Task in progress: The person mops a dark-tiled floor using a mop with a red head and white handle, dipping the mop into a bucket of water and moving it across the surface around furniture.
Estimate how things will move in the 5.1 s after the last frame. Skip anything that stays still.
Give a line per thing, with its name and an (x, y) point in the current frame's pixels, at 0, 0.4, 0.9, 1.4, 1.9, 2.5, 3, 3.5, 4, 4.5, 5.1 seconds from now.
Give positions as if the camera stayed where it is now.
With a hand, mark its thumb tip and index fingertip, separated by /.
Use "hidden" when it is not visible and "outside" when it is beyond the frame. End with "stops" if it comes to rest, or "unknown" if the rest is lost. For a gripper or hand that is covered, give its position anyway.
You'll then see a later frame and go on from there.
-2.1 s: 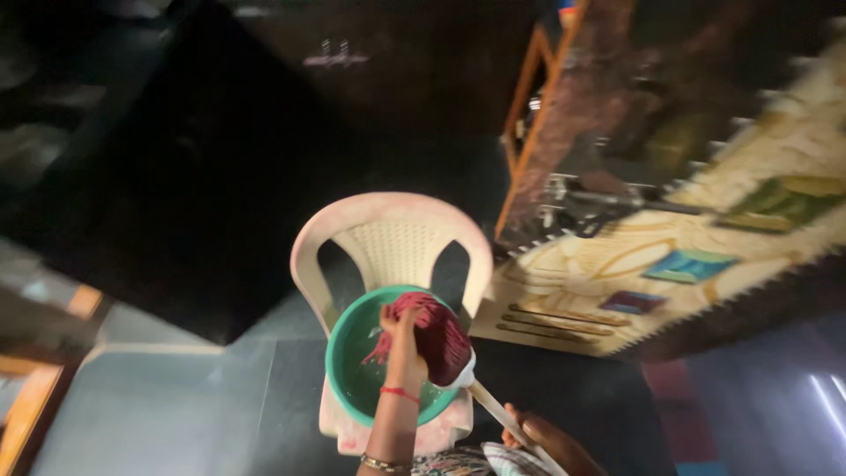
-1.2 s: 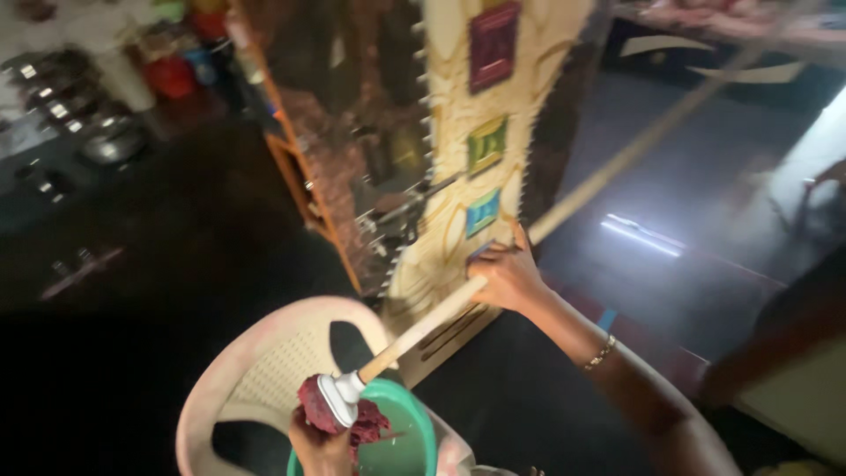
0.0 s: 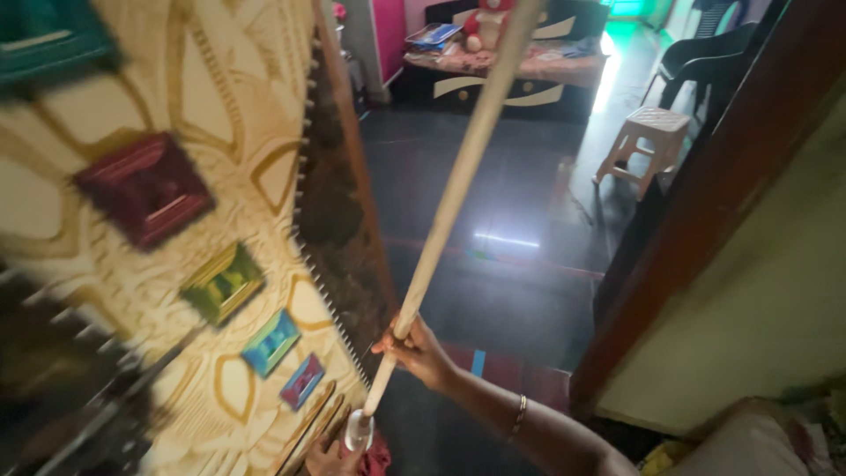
mop with red head and white handle: (415, 294) (445, 246) (459, 209) (493, 163) (522, 191) (496, 131) (494, 117) (496, 90) (479, 89) (466, 55) (456, 39)
left hand: (338, 412)/(338, 400) (406, 258)/(396, 232) (439, 103)/(426, 70) (523, 128)/(520, 131) (537, 170)/(527, 164) (505, 94)/(496, 110) (499, 107)/(496, 113) (519, 71)/(507, 77) (489, 94)/(483, 97) (471, 42)/(466, 47) (464, 26)/(461, 29)
right hand: (389, 344)/(395, 326) (430, 291)/(439, 298) (483, 296)/(487, 298) (518, 197)/(522, 172) (514, 212)/(509, 215) (492, 160)/(490, 160) (491, 135)/(489, 139) (490, 116)/(494, 119) (478, 112)/(478, 112) (459, 78)/(465, 82) (451, 61)/(456, 62)

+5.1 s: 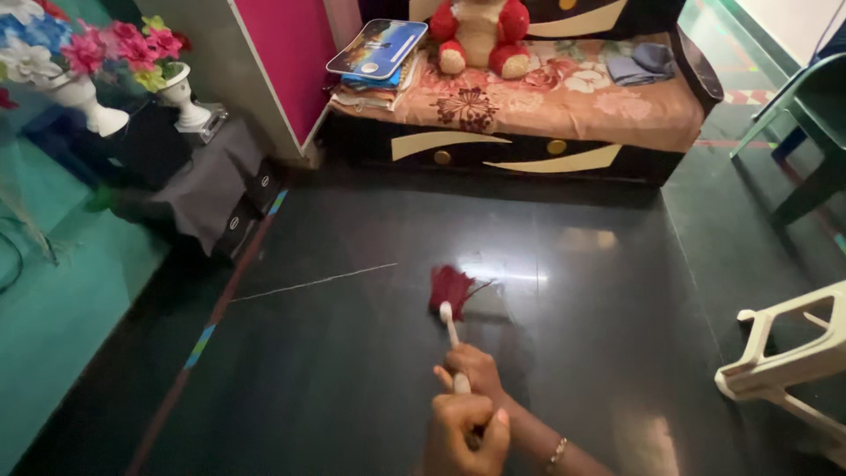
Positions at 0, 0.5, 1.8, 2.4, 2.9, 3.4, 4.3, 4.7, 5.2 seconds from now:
mop with red head and white handle: (455, 344) (407, 259) (343, 116) (312, 107) (269, 99) (261, 119) (210, 142) (251, 153) (362, 181)
left hand: (500, 413)/(485, 423) (433, 310)/(418, 320) (332, 110)/(330, 115) (311, 123)/(302, 129) (273, 82)/(264, 90) (261, 118)/(258, 122) (209, 130)/(205, 135) (205, 146)/(209, 155) (282, 171)/(284, 182)
right hand: (437, 370)/(455, 371) (410, 282)/(415, 287) (339, 160)/(351, 160) (312, 135)/(319, 136) (283, 132)/(296, 136) (276, 146)/(276, 151) (222, 186)/(232, 185) (250, 200)/(258, 199) (363, 224)/(361, 215)

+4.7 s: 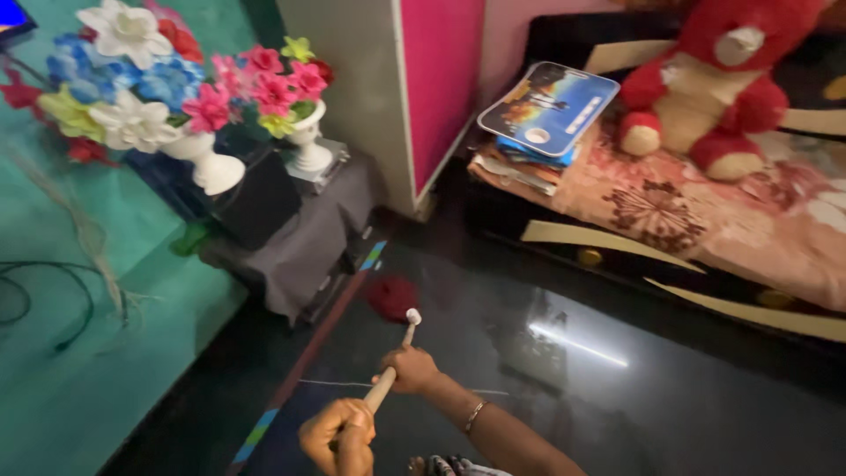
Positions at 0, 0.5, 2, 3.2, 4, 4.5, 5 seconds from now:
mop with red head and white handle: (404, 346) (583, 459) outside outside outside outside outside
left hand: (360, 416)/(363, 432) outside outside outside outside outside outside
right hand: (375, 384)/(384, 374) (535, 467)/(534, 450) outside outside outside outside outside

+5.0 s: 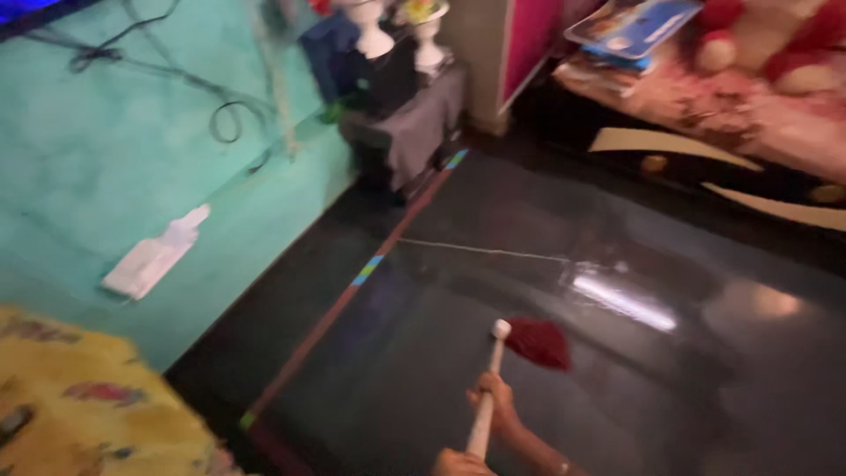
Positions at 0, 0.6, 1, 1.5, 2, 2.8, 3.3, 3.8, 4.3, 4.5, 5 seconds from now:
mop with red head and white handle: (494, 368) (398, 345) (566, 397) (711, 474) (456, 340) (321, 374) outside outside (412, 444) (324, 428) (338, 454)
left hand: (502, 475)/(484, 473) (326, 439)/(333, 444) (450, 410)/(457, 423) outside outside outside outside outside outside outside outside
right hand: (469, 388)/(480, 384) (382, 384)/(383, 375) (519, 404)/(521, 398) (641, 453)/(656, 456) (445, 351)/(451, 351) (338, 412)/(326, 404) outside outside (392, 472)/(400, 466) (319, 466)/(336, 455) outside

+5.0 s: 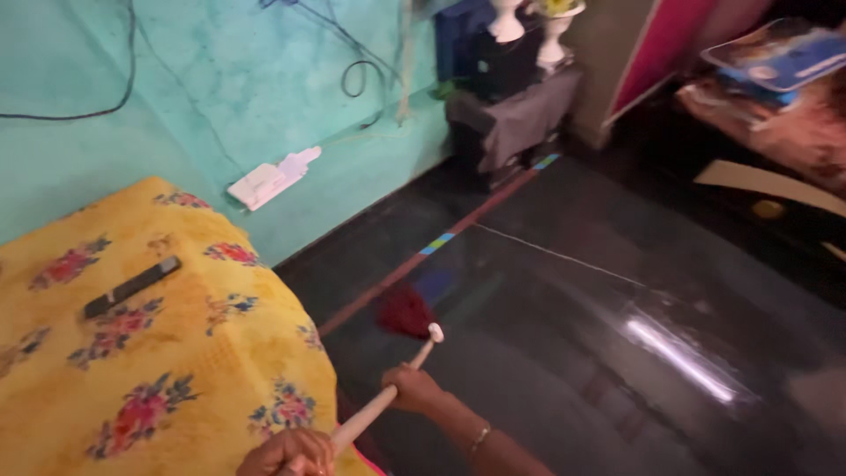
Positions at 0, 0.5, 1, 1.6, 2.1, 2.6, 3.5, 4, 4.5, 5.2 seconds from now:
mop with red head and white handle: (416, 362) outside outside (345, 355) (406, 449) outside outside outside outside outside
left hand: (305, 474)/outside outside outside (412, 428)/(393, 428) outside outside outside outside unknown
right hand: (387, 404)/(389, 392) outside outside (353, 407)/(364, 396) (382, 470)/(389, 460) outside outside outside outside outside

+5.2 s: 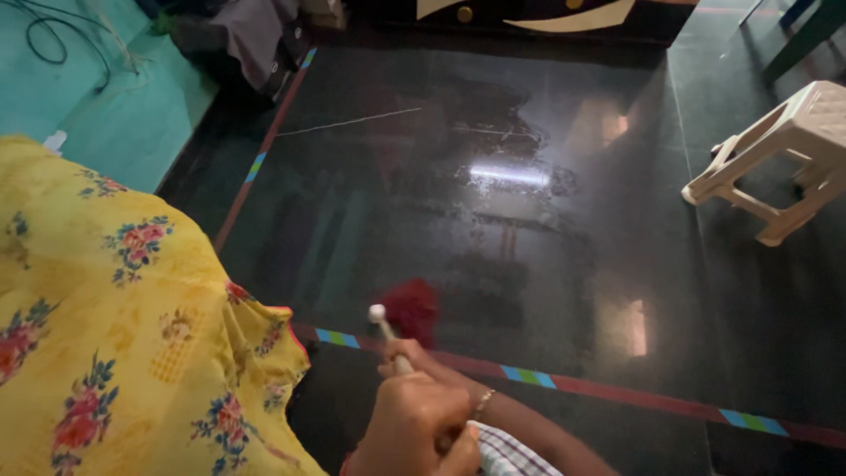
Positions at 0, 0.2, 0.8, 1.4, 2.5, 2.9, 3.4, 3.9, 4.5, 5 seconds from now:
mop with red head and white handle: (393, 344) (377, 344) (509, 368) (504, 244) (566, 198) (602, 194) (619, 148) (703, 135) (706, 85) (695, 14)
left hand: (471, 445)/(439, 442) (436, 423)/(406, 423) (428, 383)/(415, 384) (494, 299)/(478, 305) (599, 281)/(596, 278) (648, 242)/(633, 242) (688, 165)/(679, 173) (761, 188)/(745, 193) (770, 127)/(750, 129) (767, 35)/(759, 44)
right hand: (393, 376)/(392, 366) (381, 387)/(374, 374) (473, 377)/(481, 379) (497, 292)/(509, 258) (545, 254)/(544, 254) (571, 238)/(567, 238) (599, 183)/(593, 187) (671, 183)/(674, 184) (675, 128)/(689, 126) (683, 53)/(693, 51)

